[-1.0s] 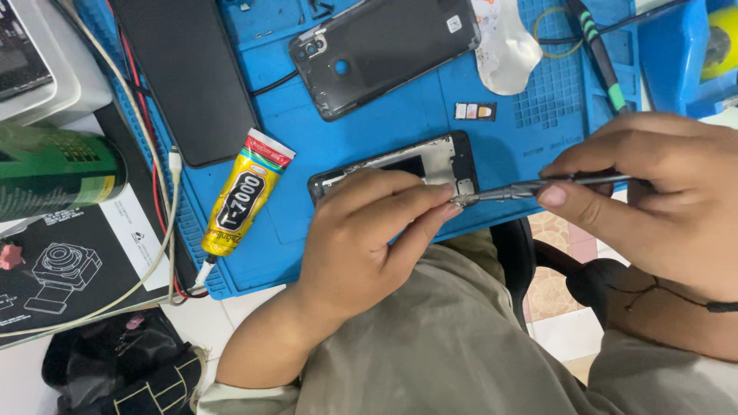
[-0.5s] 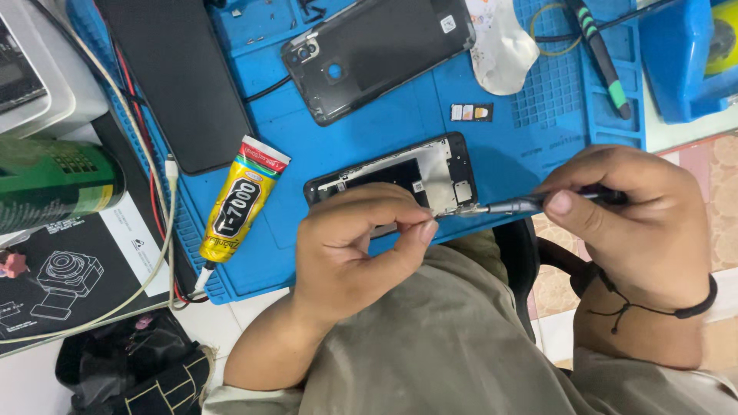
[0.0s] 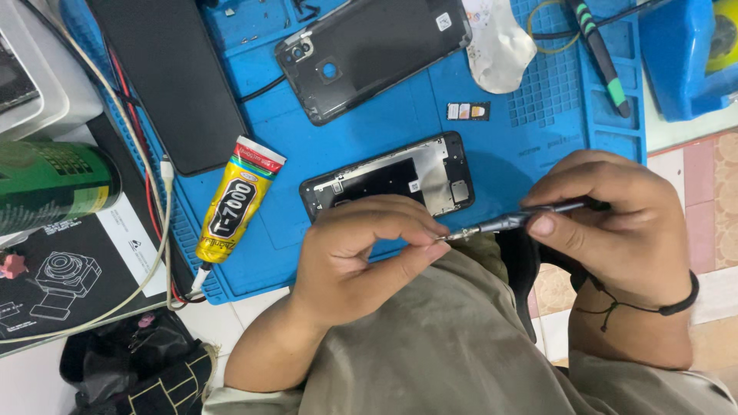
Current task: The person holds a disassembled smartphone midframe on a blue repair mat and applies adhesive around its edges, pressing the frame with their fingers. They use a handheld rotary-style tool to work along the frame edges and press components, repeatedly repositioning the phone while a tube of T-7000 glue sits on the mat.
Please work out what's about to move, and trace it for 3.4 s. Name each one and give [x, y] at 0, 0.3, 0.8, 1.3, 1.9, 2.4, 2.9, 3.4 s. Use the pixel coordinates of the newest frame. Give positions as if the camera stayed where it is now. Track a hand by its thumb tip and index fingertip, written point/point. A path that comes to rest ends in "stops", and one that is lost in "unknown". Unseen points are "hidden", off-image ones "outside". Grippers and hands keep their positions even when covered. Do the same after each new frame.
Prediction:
slim grey precision screwdriver: [526, 218] [535, 221] [538, 127] [491, 130] [497, 122] [492, 122] [567, 175] [555, 196]
left hand: [436, 252]/[429, 243] [450, 270]/[435, 217] [480, 270]/[476, 185] [484, 264]/[481, 182] [485, 265]/[481, 183] [482, 262]/[480, 182] [466, 214]/[459, 185] [447, 223]/[446, 202]
right hand: [535, 223]/[540, 205] [553, 216]/[554, 199] [561, 137]/[556, 113] [526, 141]/[523, 112] [515, 120]/[508, 86] [506, 135]/[534, 94] [576, 199]/[588, 156] [561, 220]/[584, 179]

